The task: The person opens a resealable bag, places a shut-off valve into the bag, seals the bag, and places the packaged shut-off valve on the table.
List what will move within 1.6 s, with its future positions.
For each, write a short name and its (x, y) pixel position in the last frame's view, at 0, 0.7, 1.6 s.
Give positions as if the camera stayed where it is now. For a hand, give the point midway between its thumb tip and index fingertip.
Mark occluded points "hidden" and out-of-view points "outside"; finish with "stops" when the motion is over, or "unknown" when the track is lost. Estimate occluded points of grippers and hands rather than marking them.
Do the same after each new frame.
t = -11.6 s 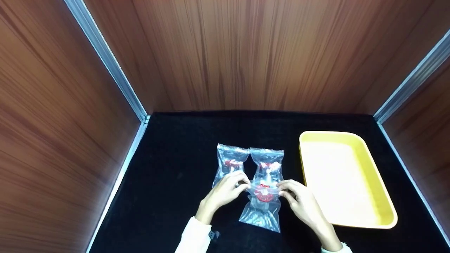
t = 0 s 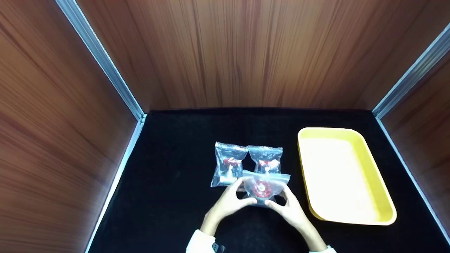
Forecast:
clear resealable plastic bag: hidden (263, 187) (247, 181)
shut-off valve with red handwheel: hidden (261, 191) (246, 184)

